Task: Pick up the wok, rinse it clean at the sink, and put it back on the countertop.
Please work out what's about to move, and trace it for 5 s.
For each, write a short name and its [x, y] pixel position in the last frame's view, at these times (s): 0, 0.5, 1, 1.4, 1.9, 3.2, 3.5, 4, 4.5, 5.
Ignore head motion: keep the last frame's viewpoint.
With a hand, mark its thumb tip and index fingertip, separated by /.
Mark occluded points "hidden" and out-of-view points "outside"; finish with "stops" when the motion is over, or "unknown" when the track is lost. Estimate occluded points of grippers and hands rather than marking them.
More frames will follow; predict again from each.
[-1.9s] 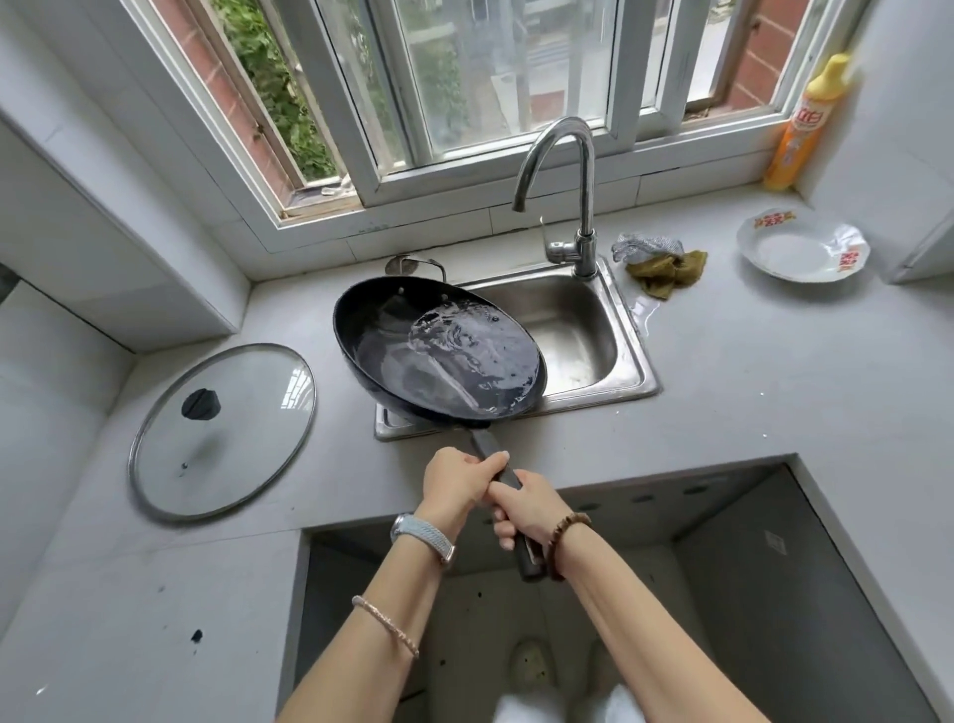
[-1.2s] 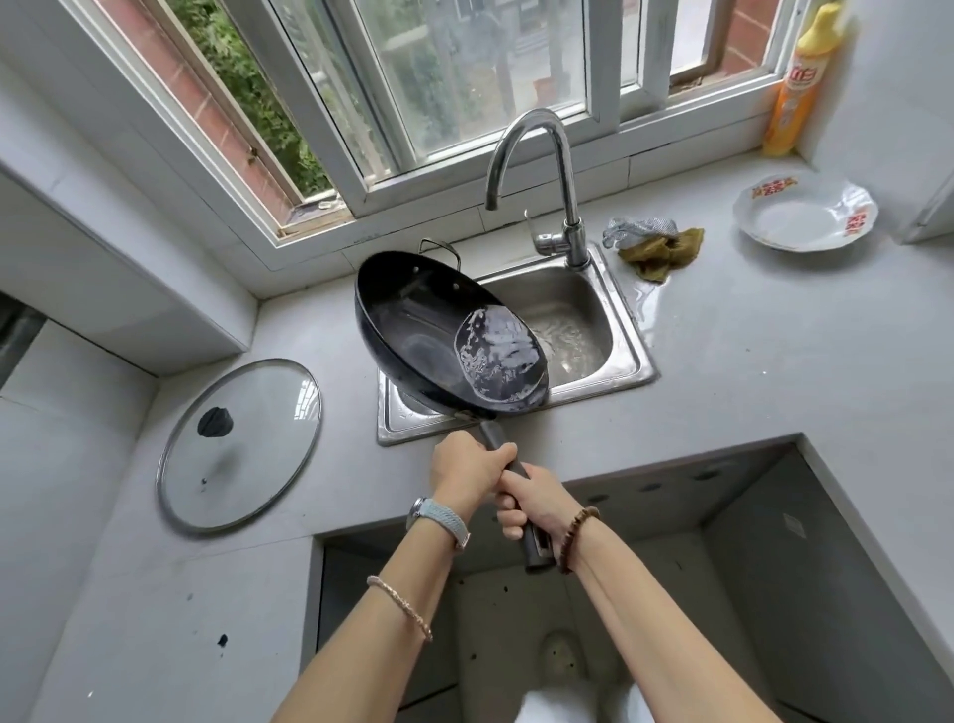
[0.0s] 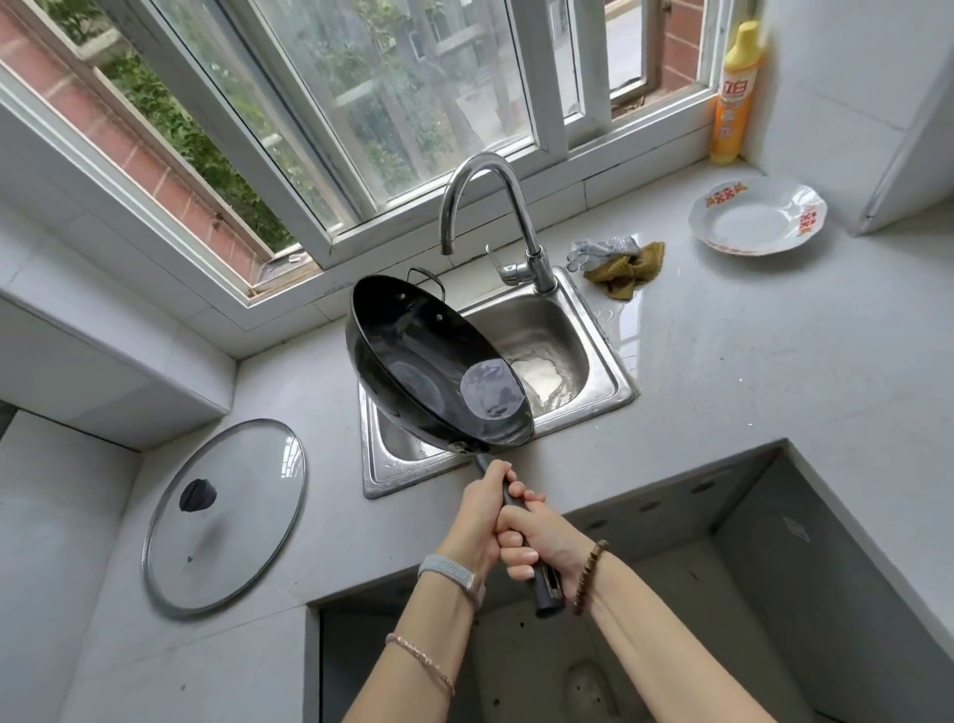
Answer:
black wok: [438, 364] [386, 373] [365, 374] [366, 376] [360, 382] [267, 278] [263, 252] [276, 267] [258, 280] [200, 348]
left hand: [516, 470]/[515, 482] [474, 492]/[474, 502] [449, 504]/[453, 520] [449, 508]/[454, 526] [442, 510]/[444, 528] [371, 470]/[382, 504] [377, 460]/[393, 499] [387, 461]/[400, 497] [394, 464]/[406, 493] [388, 449]/[397, 475]
right hand: [503, 530]/[501, 509] [462, 551]/[469, 536] [435, 564]/[447, 534] [434, 566]/[450, 549] [423, 562]/[442, 559] [343, 544]/[367, 537] [350, 535]/[377, 526] [362, 539]/[389, 526] [381, 542]/[381, 519] [384, 560]/[381, 534]

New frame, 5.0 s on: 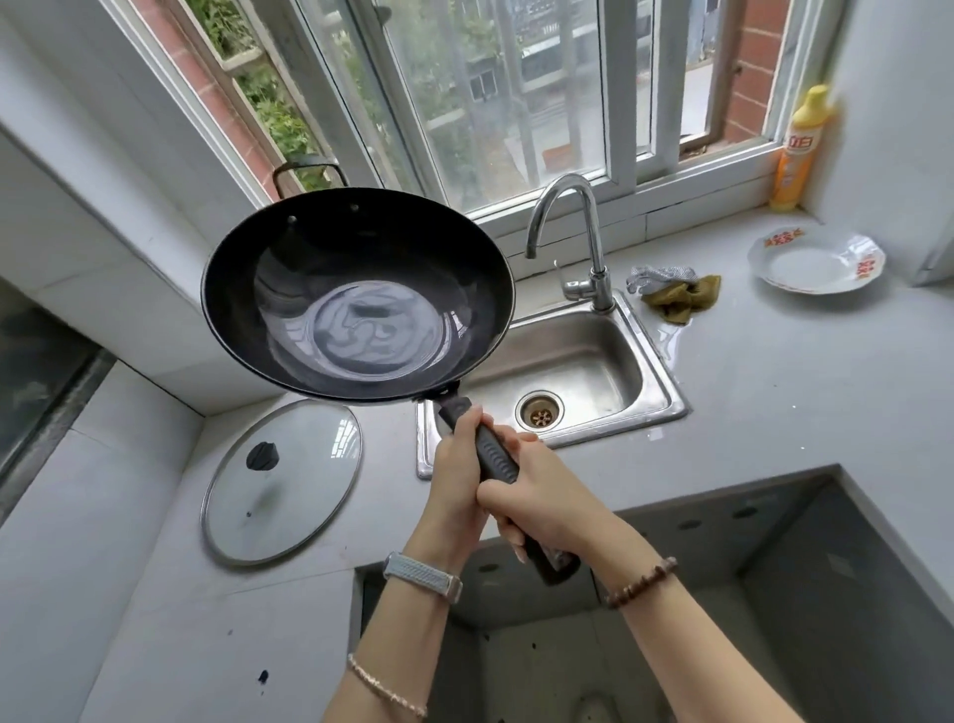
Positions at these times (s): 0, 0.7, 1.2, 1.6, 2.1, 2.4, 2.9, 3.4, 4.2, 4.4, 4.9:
black wok: [359, 295] [418, 179] [749, 177] [883, 300] [825, 354] [819, 352] [802, 343] [789, 342] [789, 356] [787, 356] [775, 336]
left hand: [491, 406]/[499, 427] [555, 369]/[584, 406] [892, 443]/[878, 466] outside [913, 514]/[944, 558] [893, 497]/[921, 536] [874, 475]/[902, 505] [866, 471]/[896, 503] [902, 495]/[908, 513] [906, 494]/[916, 512] [867, 453]/[882, 470]
right hand: [487, 494]/[481, 476] [520, 462]/[520, 453] [816, 517]/[804, 499] [921, 582]/[913, 552] [844, 553]/[838, 542] [832, 533]/[824, 522] [823, 509]/[818, 501] [823, 504]/[814, 495] [871, 524]/[885, 520] [875, 522]/[891, 518] [842, 486]/[856, 488]

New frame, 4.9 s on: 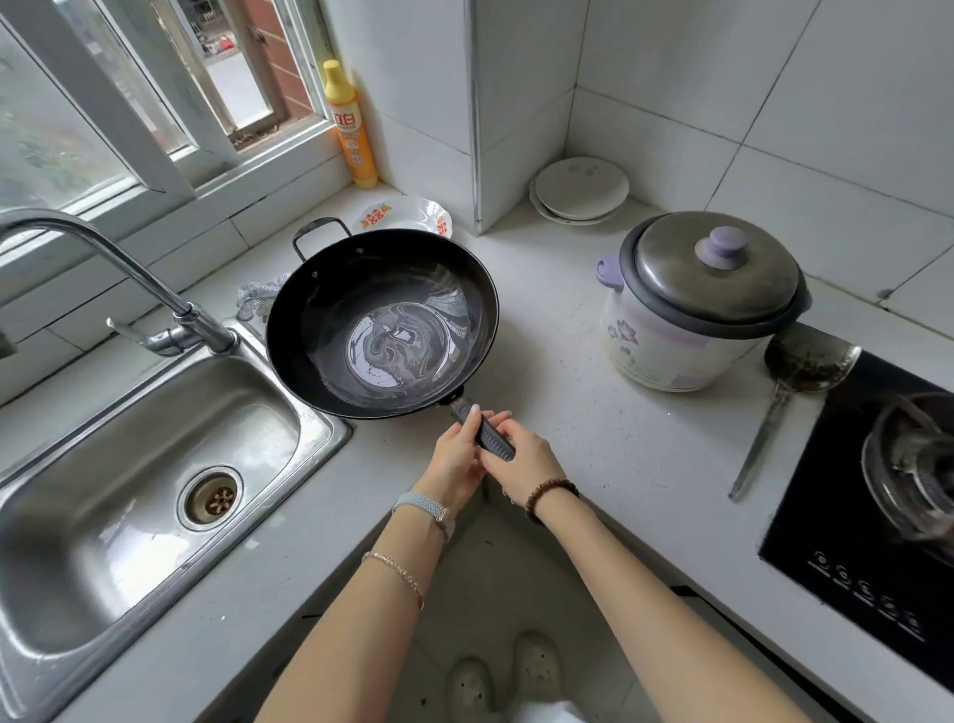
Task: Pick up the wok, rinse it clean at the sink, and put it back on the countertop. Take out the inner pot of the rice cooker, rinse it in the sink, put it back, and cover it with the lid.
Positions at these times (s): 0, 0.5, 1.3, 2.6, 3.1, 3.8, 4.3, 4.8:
steel rice cooker lid with purple knob: [717, 265] [717, 265] [717, 265] [717, 265] [719, 264] [762, 316] [703, 453] [665, 470]
left hand: [479, 407]/[493, 416] [470, 401]/[480, 408] [462, 433]/[461, 419] [659, 269]/[659, 245] [635, 268]/[638, 247] [584, 294]/[594, 271] [581, 333]/[593, 312] [579, 355]/[588, 333]
right hand: [473, 448]/[484, 441] [466, 431]/[476, 425] [515, 447]/[526, 432] [752, 266]/[770, 235] [715, 256]/[724, 232] [765, 312]/[782, 277] [693, 460]/[704, 423] [659, 481]/[660, 452]

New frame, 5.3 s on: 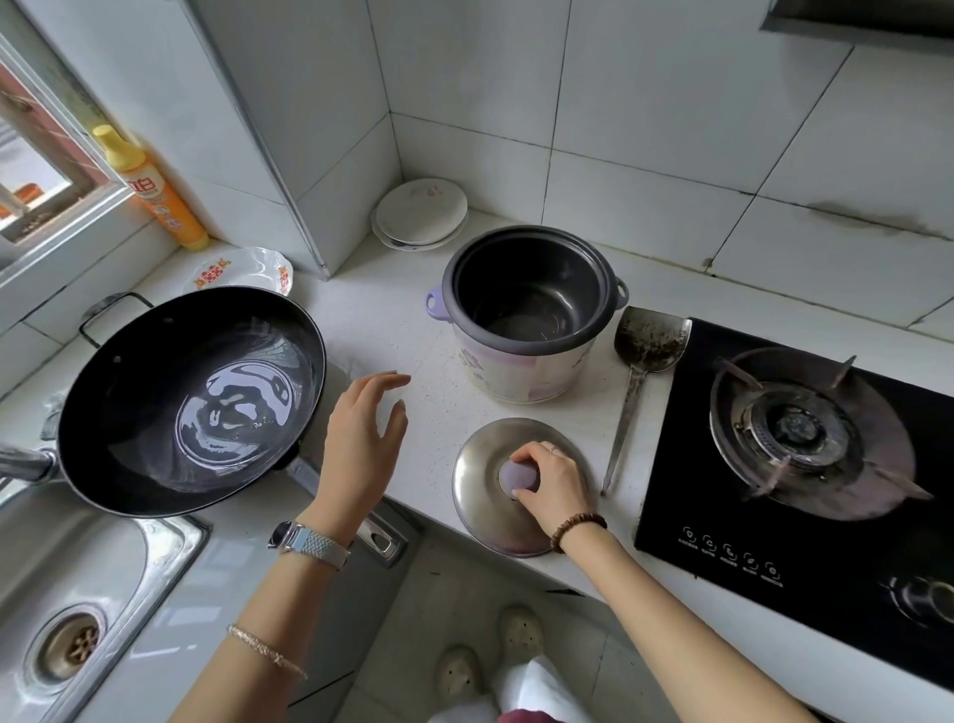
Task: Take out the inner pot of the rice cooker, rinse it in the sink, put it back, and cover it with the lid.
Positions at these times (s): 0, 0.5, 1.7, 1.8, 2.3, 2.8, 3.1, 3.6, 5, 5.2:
dark rice cooker inner pot: [528, 291] [528, 291] [530, 280] [529, 273] [472, 225] [191, 399] outside outside outside outside
left hand: [398, 405]/[405, 379] [402, 332]/[404, 318] [457, 290]/[462, 284] [453, 281]/[460, 274] [371, 243]/[365, 240] [81, 482]/[54, 476] outside outside outside outside
right hand: [516, 493]/[514, 464] [588, 358]/[587, 356] [602, 287]/[619, 279] [604, 277]/[622, 270] [571, 224]/[582, 209] [308, 351]/[311, 329] [109, 499]/[113, 475] outside [75, 575]/[70, 574] [77, 577]/[83, 573]

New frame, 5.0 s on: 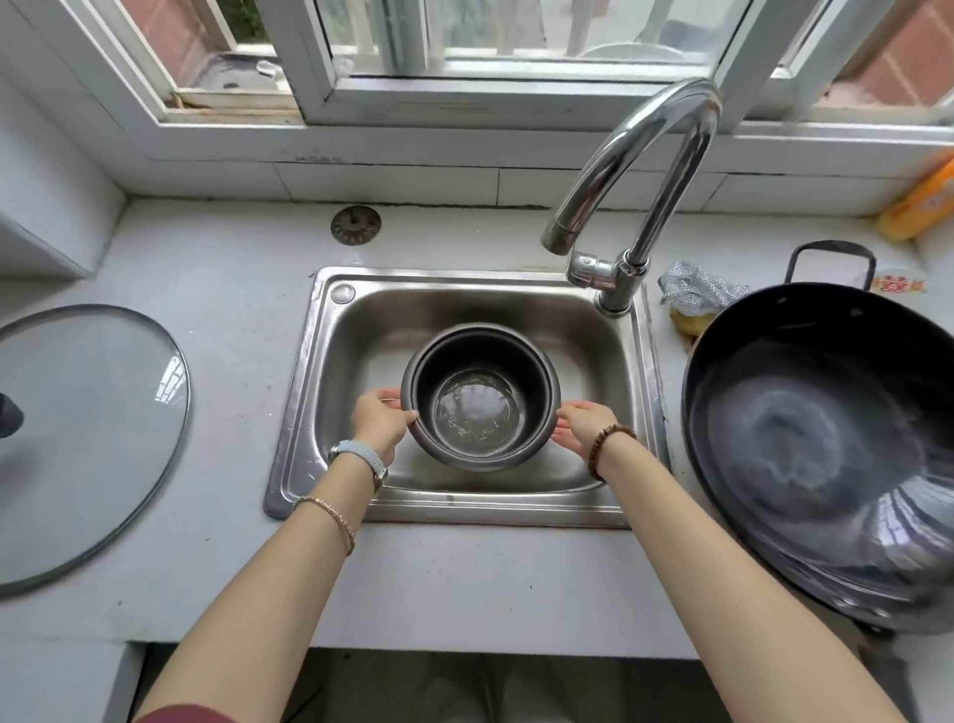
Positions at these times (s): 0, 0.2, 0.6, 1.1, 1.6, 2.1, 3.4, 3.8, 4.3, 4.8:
chrome faucet lever: [583, 268] [583, 268] [583, 268] [579, 261] [575, 247] [566, 255] [575, 268] stops
left hand: [414, 418]/[404, 400] [409, 418]/[400, 400] [417, 391]/[403, 366] [408, 398]/[410, 348] [366, 399]/[371, 356] [356, 407]/[362, 368] [398, 400]/[388, 393] [398, 398]/[394, 395] [408, 362]/[394, 357] [392, 388]/[386, 375]
right hand: [558, 423]/[552, 412] [555, 423]/[549, 415] [567, 392]/[569, 379] [596, 306]/[598, 257] [580, 269]/[585, 225] [562, 269]/[556, 235] [565, 391]/[560, 393] [555, 387]/[548, 384] [555, 392]/[548, 397] [576, 358]/[560, 358]

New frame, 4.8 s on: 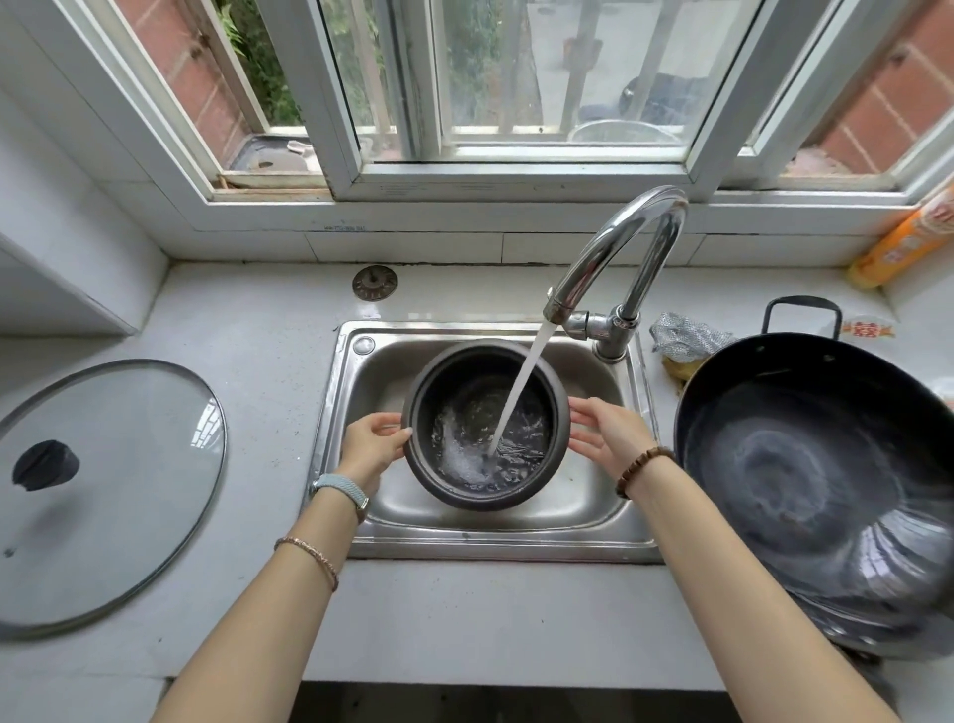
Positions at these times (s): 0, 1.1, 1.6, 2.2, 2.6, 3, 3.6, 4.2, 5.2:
dark rice cooker inner pot: [486, 425] [484, 457] [470, 423] [469, 461] [431, 468] [394, 448] [397, 419] [390, 411] [365, 442]
left hand: [410, 433]/[404, 421] [403, 435]/[398, 436] [385, 421]/[377, 406] [392, 418]/[384, 416] [379, 394]/[371, 393] [371, 361]/[358, 355] [370, 355]/[353, 352] [367, 391]/[357, 375] [309, 501]/[299, 496]
right hand: [576, 405]/[562, 404] [577, 424]/[570, 434] [564, 412]/[555, 417] [557, 466]/[555, 466] [513, 507]/[512, 507] [462, 515]/[461, 503] [457, 491]/[456, 501] [505, 479]/[497, 461] [487, 442]/[480, 458]

